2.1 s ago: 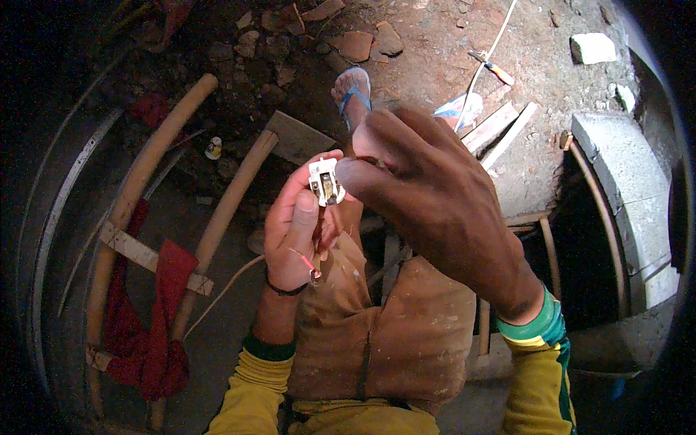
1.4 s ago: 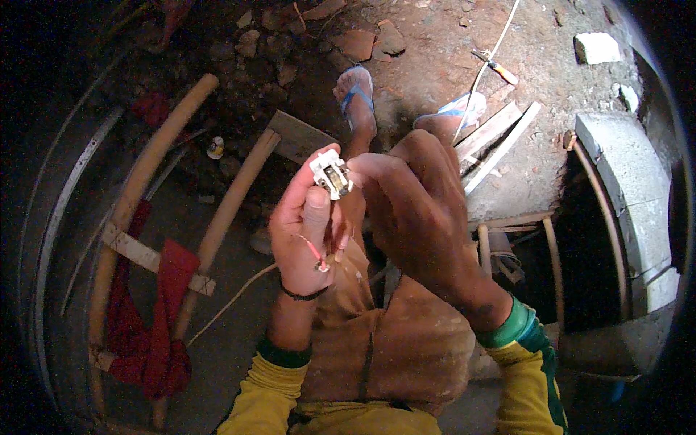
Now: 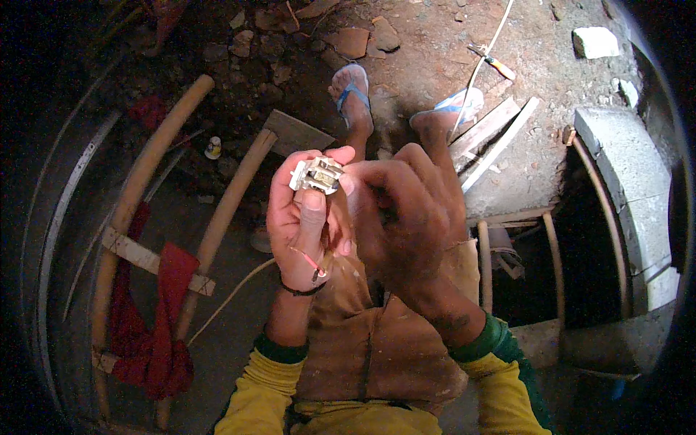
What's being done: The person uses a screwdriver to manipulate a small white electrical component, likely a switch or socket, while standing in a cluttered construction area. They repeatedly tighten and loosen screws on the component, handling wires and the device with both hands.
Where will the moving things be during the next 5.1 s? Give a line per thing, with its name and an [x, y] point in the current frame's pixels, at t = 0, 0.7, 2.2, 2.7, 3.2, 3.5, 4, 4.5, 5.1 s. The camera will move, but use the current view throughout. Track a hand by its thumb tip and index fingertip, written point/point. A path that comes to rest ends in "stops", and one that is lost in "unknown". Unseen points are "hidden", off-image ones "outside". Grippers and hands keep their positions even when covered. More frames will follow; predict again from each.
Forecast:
small white electrical switch: [316, 175] [326, 147] [320, 118] [327, 114] [338, 150] [319, 351] outside outside [334, 358]
white cable with stripped red and black ends: [319, 272] [342, 204] [335, 162] [340, 158] [332, 239] [281, 417] outside outside [321, 391]
left hand: [308, 191]/[309, 150] [325, 154]/[321, 136] [326, 118]/[318, 113] [334, 115]/[330, 109] [333, 164]/[347, 144] [300, 386]/[335, 305] outside outside/[356, 416] [329, 363]/[350, 346]
right hand: [353, 182]/[362, 177] [432, 107]/[433, 112] [448, 34]/[451, 36] [452, 46]/[457, 47] [485, 134]/[479, 131] [473, 340]/[469, 317] outside outside [479, 342]/[465, 342]

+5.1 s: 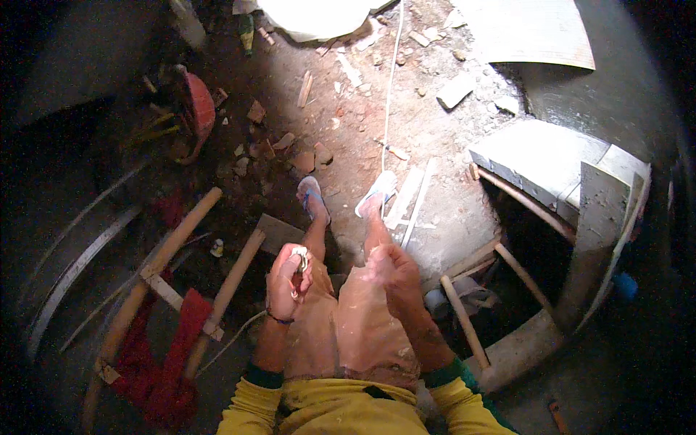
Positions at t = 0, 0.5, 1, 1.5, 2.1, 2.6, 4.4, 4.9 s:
small white electrical switch: [300, 258] [324, 212] [301, 198] [303, 207] [283, 212] [275, 219] [327, 284] [336, 282]
white cable with stripped red and black ends: [298, 296] [337, 243] [319, 220] [319, 225] [306, 225] [292, 229] [332, 349] [352, 351]
short thin wire piece: hidden hidden hidden hidden hidden [287, 155] [414, 285] [371, 283]
left hand: [297, 254]/[307, 255] [329, 211]/[328, 207] [304, 199]/[298, 196] [307, 206]/[302, 204] [282, 211]/[278, 210] [274, 217]/[272, 216] [304, 282]/[343, 261] [317, 289]/[335, 249]
right hand: [379, 252]/[374, 258] [417, 173]/[415, 172] [397, 137]/[396, 135] [395, 133]/[397, 132] [303, 167]/[303, 164] [286, 154]/[290, 155] [380, 283]/[380, 276] [380, 286]/[391, 284]

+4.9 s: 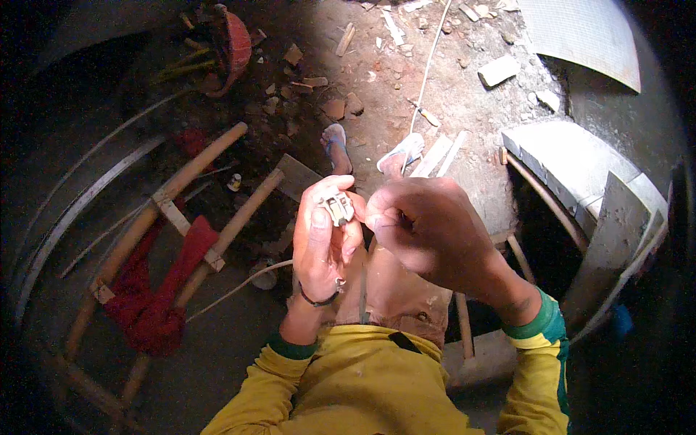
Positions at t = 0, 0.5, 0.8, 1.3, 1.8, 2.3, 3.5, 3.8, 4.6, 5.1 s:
small white electrical switch: [337, 208] [337, 208] [328, 204] [332, 202] [325, 195] [329, 196] [321, 203] [330, 211] [332, 223] [345, 203]
white cable with stripped red and black ends: [338, 284] [337, 281] [333, 272] [340, 263] [328, 260] [320, 258] [329, 256] [338, 258] [363, 256] [353, 261]
short thin wire piece: [372, 215] [373, 219] [364, 212] [359, 204] [346, 207] hidden [358, 208] [366, 212] [363, 212] [366, 202]
left hand: [317, 208]/[344, 177] [316, 213]/[336, 172] [309, 215]/[321, 171] [320, 214]/[322, 174] [304, 197]/[323, 170] [307, 197]/[337, 180] [345, 219]/[334, 190] [358, 214]/[347, 195] [364, 213]/[344, 204] [362, 213]/[355, 186]
right hand: [380, 221]/[392, 221] [372, 215]/[382, 206] [362, 213]/[371, 204] [359, 202]/[363, 192] [352, 209]/[356, 200] [383, 203]/[362, 181] [367, 201]/[379, 198] [374, 205]/[378, 214] [370, 217]/[375, 214] [389, 201]/[382, 195]

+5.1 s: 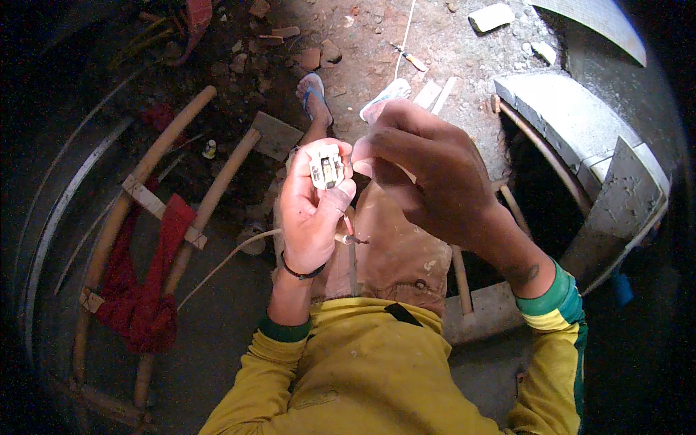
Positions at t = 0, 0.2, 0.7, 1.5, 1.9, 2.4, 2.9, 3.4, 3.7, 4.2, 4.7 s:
small white electrical switch: [326, 166] [326, 166] [326, 162] [325, 150] [326, 149] [334, 151] [337, 151] [344, 169] [343, 173] [325, 139] [278, 76]
white cable with stripped red and black ends: [344, 238] [343, 236] [344, 232] [341, 222] [340, 222] [348, 221] [346, 224] [355, 229] [355, 231] [337, 192] [282, 101]
left hand: [350, 178]/[338, 144] [349, 178]/[338, 145] [348, 174]/[338, 141] [348, 164]/[338, 129] [350, 165]/[342, 129] [356, 166]/[348, 128] [357, 166]/[348, 125] [367, 182]/[355, 132] [362, 186]/[356, 135] [345, 153]/[335, 126] [285, 79]/[283, 75]
right hand: [383, 161]/[374, 155] [386, 161]/[373, 150] [381, 155]/[366, 143] [364, 161]/[369, 150] [373, 159]/[380, 153] [380, 152]/[376, 134] [386, 151]/[388, 141] [385, 175]/[376, 155] [377, 181]/[371, 164] [421, 103]/[425, 104] [400, 72]/[400, 75]

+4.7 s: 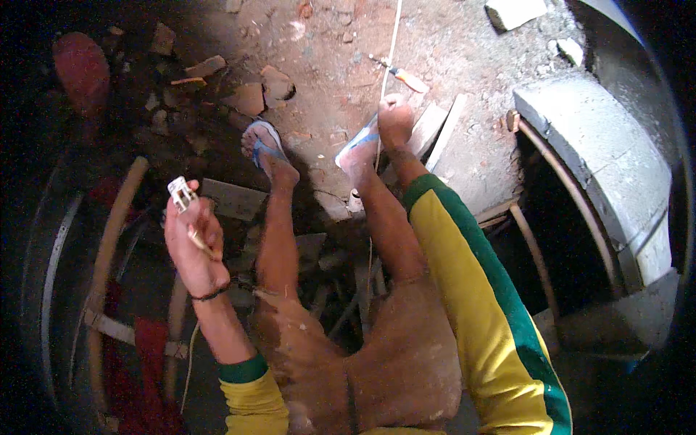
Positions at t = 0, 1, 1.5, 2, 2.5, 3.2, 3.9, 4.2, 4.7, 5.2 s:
small white electrical switch: [182, 194] [223, 198] [228, 194] [235, 198] [239, 197] [249, 197] [246, 197] [241, 196] [211, 175] [211, 172]
screwdriver with orange and yellow handle: [402, 75] [399, 75] [401, 72] [402, 95] [424, 81] [420, 70] [418, 72] [387, 86] [357, 90] [362, 89]
white cable with stripped red and black ends: [199, 241] [234, 237] [239, 233] [246, 236] [250, 233] [261, 232] [259, 232] [257, 230] [229, 191] [227, 184]
left hand: [193, 200]/[191, 182] [232, 200]/[230, 191] [239, 197]/[235, 188] [246, 202]/[242, 192] [251, 204]/[247, 193] [260, 204]/[254, 191] [257, 205]/[252, 191] [253, 201]/[243, 187] [220, 172]/[211, 168] [221, 170]/[208, 167]
right hand: [389, 99]/[390, 102] [413, 83]/[416, 78] [404, 86]/[413, 81] [392, 92]/[389, 102] [423, 74]/[422, 80] [409, 72]/[410, 70] [414, 70]/[422, 60] [378, 89]/[384, 82] [355, 93]/[363, 78] [365, 94]/[372, 83]

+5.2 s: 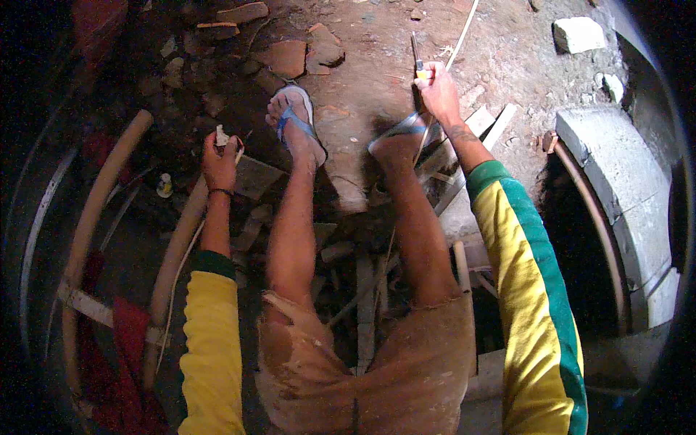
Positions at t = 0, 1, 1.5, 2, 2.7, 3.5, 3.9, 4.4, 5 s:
small white electrical switch: [222, 137] [247, 187] [269, 177] [270, 163] [289, 183] outside hidden hidden hidden
screwdriver with orange and yellow handle: [420, 71] [391, 73] [399, 67] [488, 56] [489, 69] outside hidden hidden hidden
white cable with stripped red and black ends: [239, 153] [257, 238] [275, 222] [273, 208] [296, 244] outside outside outside hidden
left hand: [235, 136]/[219, 131] [251, 197]/[242, 179] [275, 185]/[267, 170] [276, 172]/[269, 160] [300, 200]/[288, 172] outside unknown
right hand: [417, 78]/[426, 68] [380, 103]/[382, 99] [392, 82]/[407, 80] [477, 55]/[477, 59] [475, 69]/[470, 65] outside outside unknown

